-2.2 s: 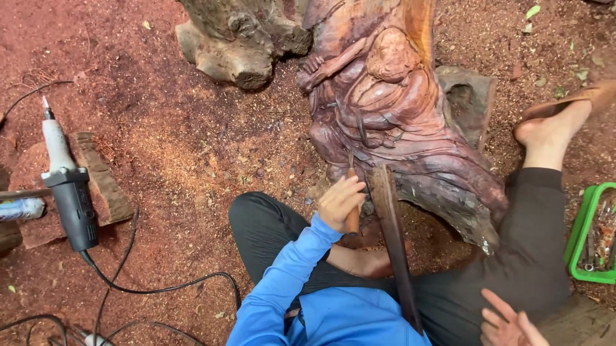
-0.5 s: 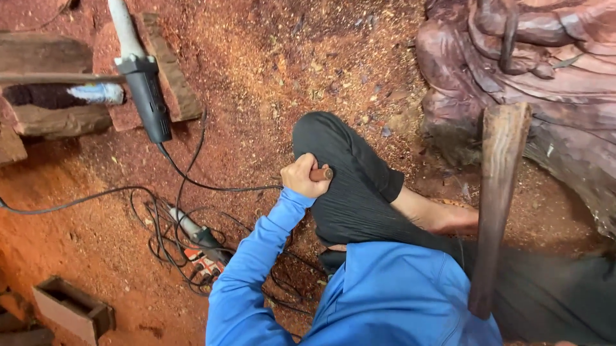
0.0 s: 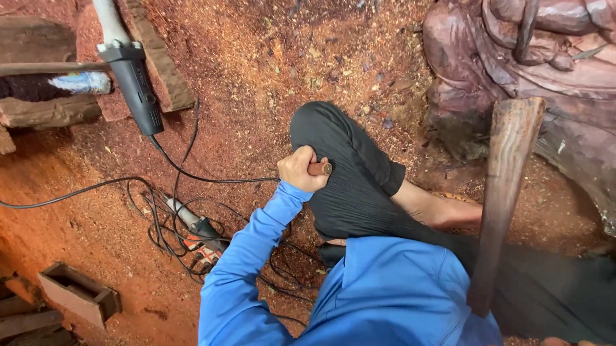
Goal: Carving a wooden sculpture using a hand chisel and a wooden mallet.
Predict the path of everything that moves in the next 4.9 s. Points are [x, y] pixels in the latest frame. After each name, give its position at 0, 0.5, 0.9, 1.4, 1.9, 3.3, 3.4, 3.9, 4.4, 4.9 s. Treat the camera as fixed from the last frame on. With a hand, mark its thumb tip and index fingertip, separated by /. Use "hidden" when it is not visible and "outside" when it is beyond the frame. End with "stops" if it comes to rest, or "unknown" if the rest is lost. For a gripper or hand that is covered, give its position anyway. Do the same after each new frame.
wooden-handled chisel: [316, 169] [317, 175] [313, 173] [311, 169] [309, 165] [302, 168] [302, 167] [300, 169] [420, 236] outside
long dark wooden mallet: [501, 200] [501, 200] [501, 200] [501, 200] [501, 200] [501, 200] [501, 200] [501, 200] [480, 211] hidden
left hand: [325, 157]/[311, 166] [325, 162]/[312, 170] [322, 160]/[309, 169] [321, 154]/[307, 167] [316, 155]/[305, 165] [310, 157]/[300, 166] [311, 156]/[300, 165] [311, 161]/[300, 168] [447, 254]/[451, 249] outside

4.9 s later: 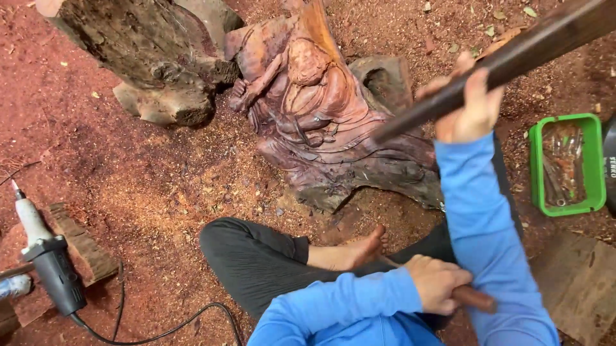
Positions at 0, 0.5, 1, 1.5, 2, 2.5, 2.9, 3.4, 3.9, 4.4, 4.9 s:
wooden-handled chisel: [441, 285] [413, 203] [415, 155] [418, 154] [405, 147] [403, 145] [398, 144] [396, 144] [399, 152] [398, 157] [389, 146]
long dark wooden mallet: [505, 65] [548, 162] [517, 202] [479, 185] [507, 194] [488, 175] [454, 177] [474, 177] [460, 183] [458, 187] [444, 189]
left hand: [449, 306]/[454, 293] [429, 210]/[442, 189] [440, 159]/[437, 152] [443, 163]/[444, 146] [445, 143]/[427, 147] [436, 138]/[425, 142] [425, 135]/[416, 139] [420, 134]/[412, 138] [423, 163]/[420, 146] [426, 159]/[421, 153] [417, 142]/[405, 141]
right hand: [477, 73]/[494, 48] [544, 145]/[558, 113] [491, 232]/[499, 201] [463, 218]/[466, 197] [486, 230]/[486, 206] [460, 208]/[461, 196] [435, 209]/[438, 197] [448, 212]/[455, 200] [439, 214]/[444, 202] [439, 219]/[440, 206] [428, 216]/[444, 202]

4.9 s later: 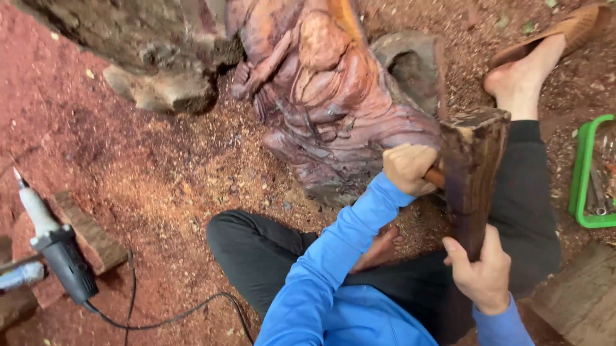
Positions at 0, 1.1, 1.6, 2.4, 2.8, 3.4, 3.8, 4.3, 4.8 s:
wooden-handled chisel: [412, 165] [411, 156] [413, 168] [412, 166] [413, 167] [408, 161] [410, 155] [395, 172] [398, 161]
long dark wooden mallet: [469, 213] [493, 216] [536, 229] [489, 223] [515, 229] [472, 208] [492, 196] [482, 218] [502, 211]
left hand: [446, 164]/[432, 162] [450, 166]/[446, 158] [445, 173]/[437, 172] [446, 172]/[440, 169] [444, 175]/[443, 168] [441, 167]/[437, 159] [441, 164]/[436, 151] [425, 176]/[421, 171] [427, 167]/[424, 158]
right hand: [447, 241]/[466, 226] [456, 238]/[456, 225] [472, 261]/[481, 242] [449, 246]/[448, 234] [483, 259]/[479, 243] [457, 228]/[461, 218] [453, 225]/[456, 215] [460, 241]/[458, 229] [450, 236]/[450, 227]

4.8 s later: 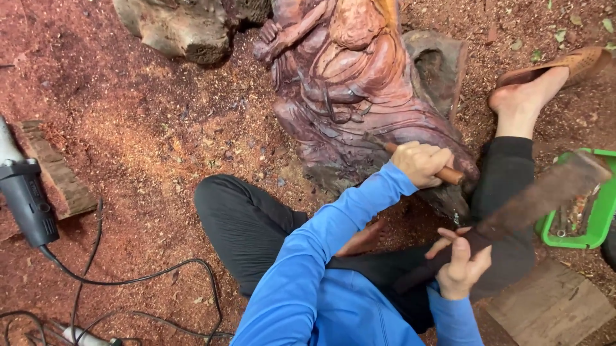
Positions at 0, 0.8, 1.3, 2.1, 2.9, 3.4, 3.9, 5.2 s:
wooden-handled chisel: [416, 159] [405, 158] [401, 160] [449, 185] [472, 186] [454, 172] [461, 180] [454, 177]
long dark wooden mallet: [505, 221] [473, 210] [464, 212] [496, 252] [522, 247] [491, 232] [546, 299] [499, 249]
left hand: [441, 170]/[444, 160] [439, 164]/[433, 163] [442, 172]/[429, 166] [469, 202]/[478, 192] [489, 216]/[498, 202] [470, 206]/[477, 194] [476, 213]/[484, 199] [479, 212]/[482, 201]
right hand: [452, 237]/[452, 229] [440, 226]/[434, 221] [432, 226]/[426, 222] [478, 272]/[471, 257] [477, 268]/[486, 252] [462, 252]/[465, 244] [473, 284]/[488, 270] [460, 262]/[462, 254]

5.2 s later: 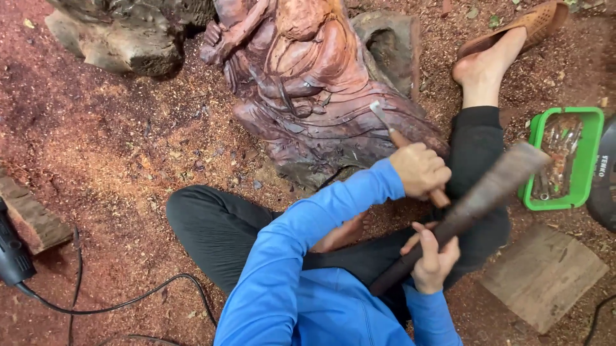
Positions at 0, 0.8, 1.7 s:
long dark wooden mallet: [462, 216] [482, 212] [452, 207]
right hand: [428, 236]/[431, 227] [424, 237]/[437, 227] [417, 241]/[430, 230]

